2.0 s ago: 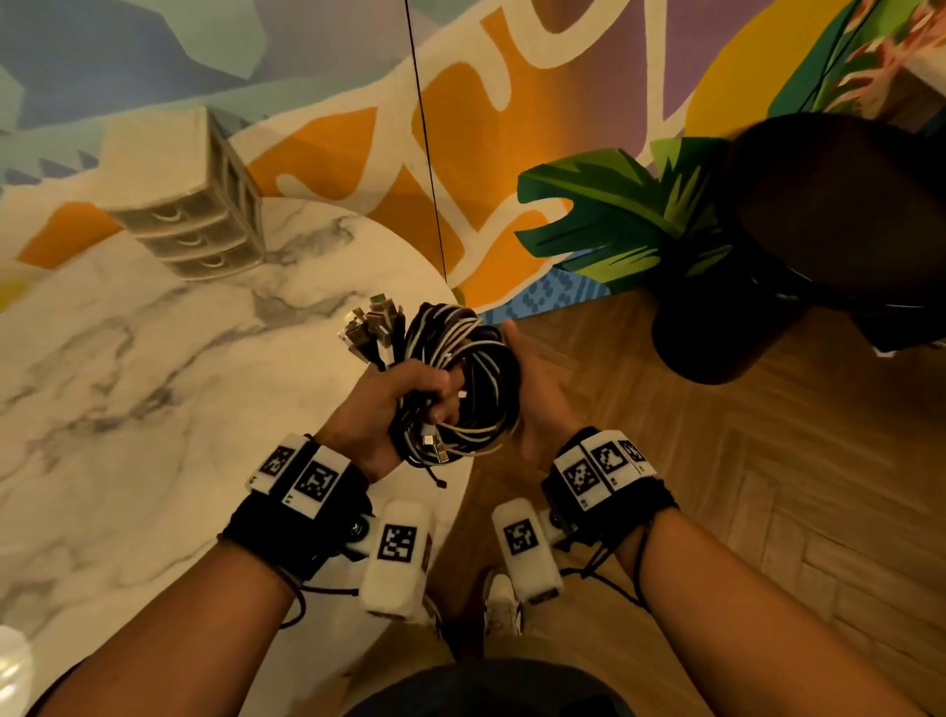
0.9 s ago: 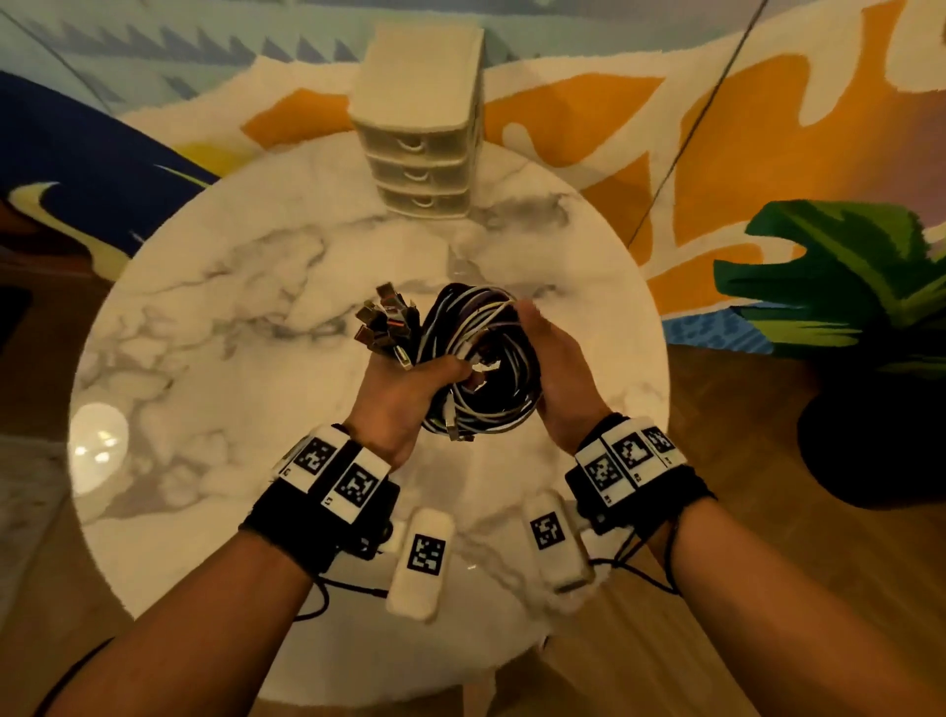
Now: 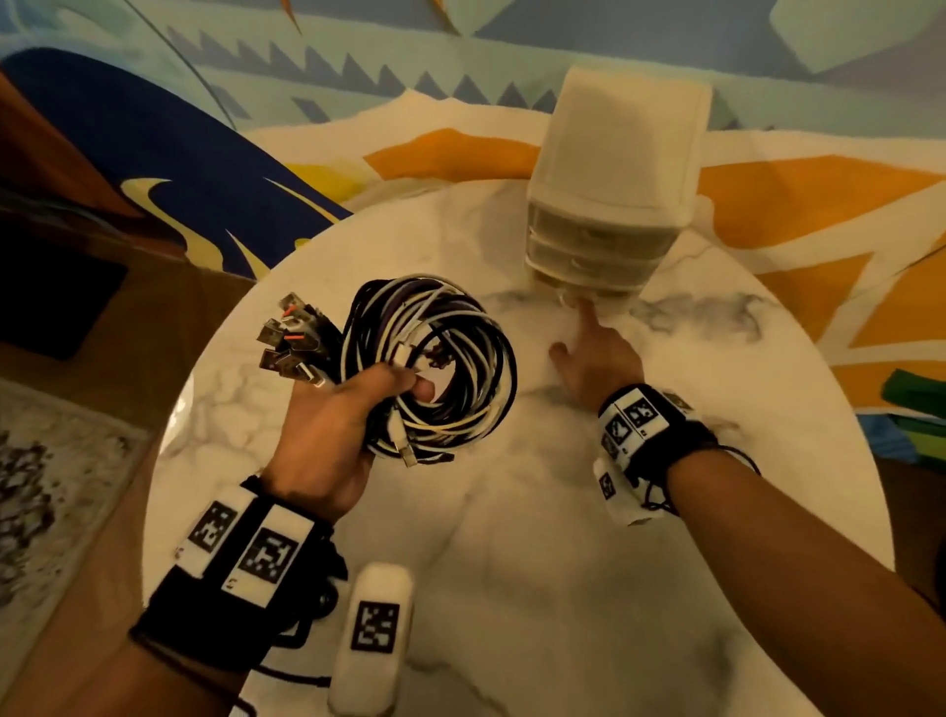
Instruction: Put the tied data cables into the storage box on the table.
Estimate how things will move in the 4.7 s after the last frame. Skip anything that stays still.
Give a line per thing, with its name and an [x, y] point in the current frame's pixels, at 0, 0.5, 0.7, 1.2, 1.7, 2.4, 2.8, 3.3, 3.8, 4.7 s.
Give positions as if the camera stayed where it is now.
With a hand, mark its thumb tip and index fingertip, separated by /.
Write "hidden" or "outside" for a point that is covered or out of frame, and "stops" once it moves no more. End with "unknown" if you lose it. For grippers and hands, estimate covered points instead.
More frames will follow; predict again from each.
coiled bundle of black and white data cables: [414, 364] [536, 296] [565, 302] [568, 347] [557, 340] [562, 340] [564, 343] [556, 351] [565, 366] [569, 351]
small white plastic storage box: [613, 180] [613, 180] [613, 180] [613, 180] [613, 180] [613, 180] [613, 180] [621, 193] [636, 200] [660, 199]
translucent plastic drawer: [581, 293] [570, 388] [569, 376] [569, 376] [569, 376] [569, 376] [569, 376] hidden hidden hidden
left hand: [409, 376]/[416, 366] [523, 297]/[534, 292] [556, 310]/[564, 312] [564, 349]/[568, 354] [557, 353]/[567, 357] [564, 342]/[556, 326] [575, 338]/[556, 311] unknown
right hand: [554, 343]/[571, 294] [535, 467]/[545, 412] [533, 478]/[547, 415] [623, 403]/[633, 375] [575, 370]/[610, 324] [599, 375]/[587, 346] [584, 354]/[582, 331] [529, 313]/[511, 289] [523, 318]/[508, 309] [563, 316]/[558, 273]

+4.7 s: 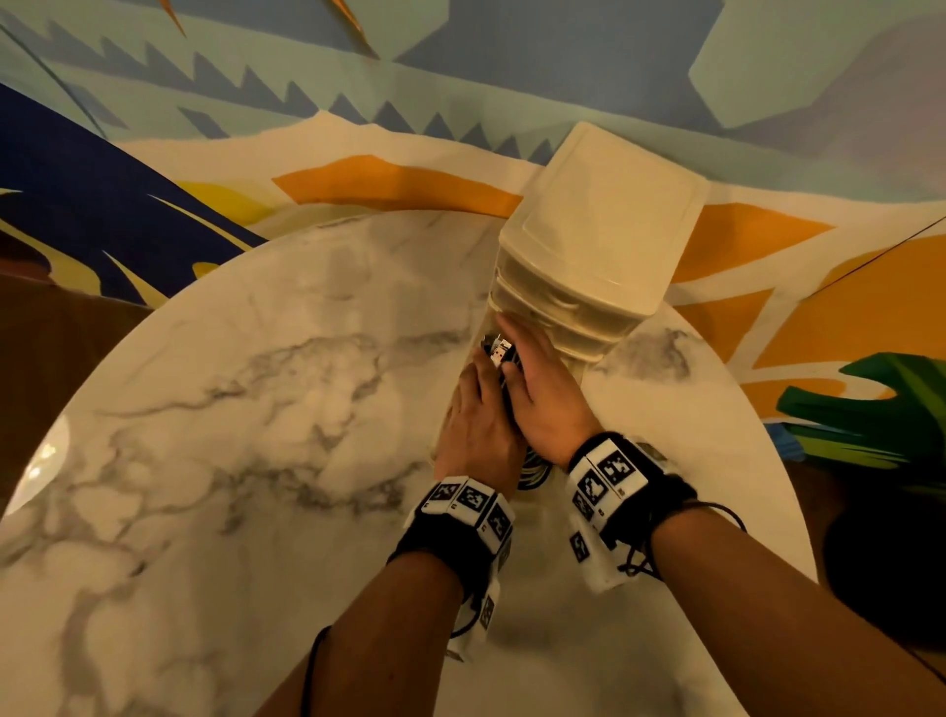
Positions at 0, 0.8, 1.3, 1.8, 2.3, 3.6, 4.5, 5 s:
coiled bundle of black and white data cables: [511, 399] [517, 402] [522, 411] [521, 412] [529, 403] [581, 401] [579, 393] [576, 387]
small white plastic storage box: [596, 244] [604, 247] [604, 247] [604, 247] [604, 247] [642, 249] stops
translucent plastic drawer: hidden [518, 425] [524, 421] [530, 417] [536, 413] [569, 411] [569, 409] [563, 402]
left hand: [515, 401]/[486, 351] [518, 404]/[492, 340] [522, 402]/[508, 347] [522, 407]/[510, 350] [528, 408]/[510, 345] [581, 399]/[569, 343] [585, 408]/[567, 350] [569, 443]/[562, 357]
right hand: [504, 363]/[496, 317] [519, 400]/[521, 346] [513, 399]/[515, 355] [527, 400]/[522, 358] [509, 459]/[532, 369] [558, 474]/[584, 370] [563, 456]/[586, 372] [566, 448]/[597, 370]

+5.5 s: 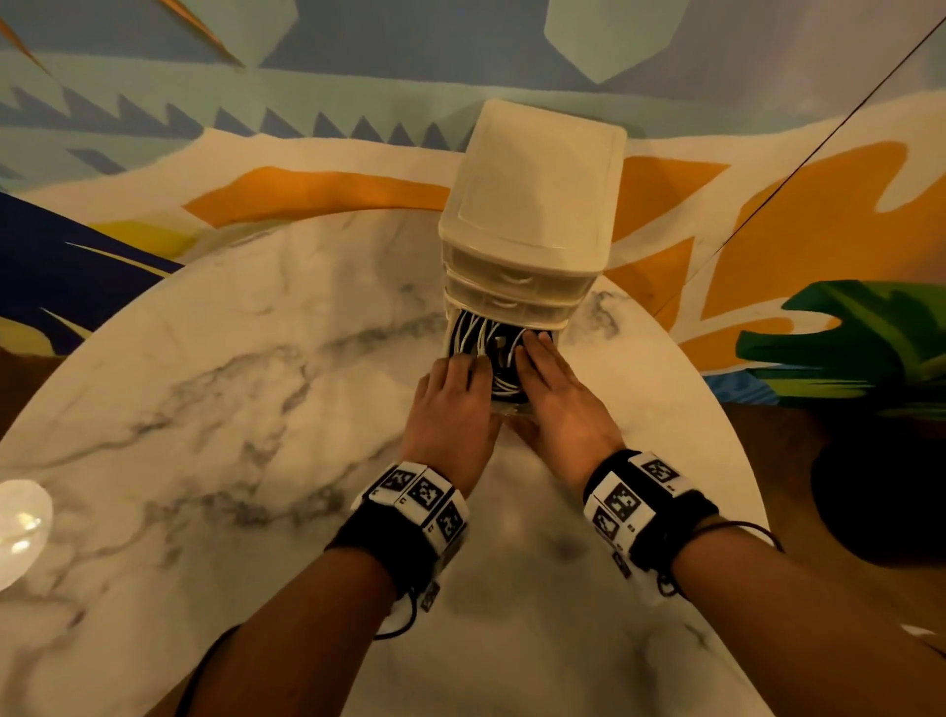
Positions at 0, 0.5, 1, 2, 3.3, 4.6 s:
coiled bundle of black and white data cables: [497, 355] [495, 345] [508, 337] [529, 333] [524, 328] hidden
translucent plastic drawer: [500, 374] [503, 366] [512, 365] [529, 355] [527, 345] [526, 331]
left hand: [496, 430]/[482, 365] [496, 410]/[497, 367] [501, 390]/[510, 350] [502, 376]/[500, 344] [507, 412]/[510, 355] [536, 352]/[526, 313]
right hand: [508, 417]/[517, 345] [508, 410]/[510, 343] [518, 400]/[526, 343] [561, 368]/[559, 383] [554, 356]/[553, 373] [552, 317]/[544, 341]

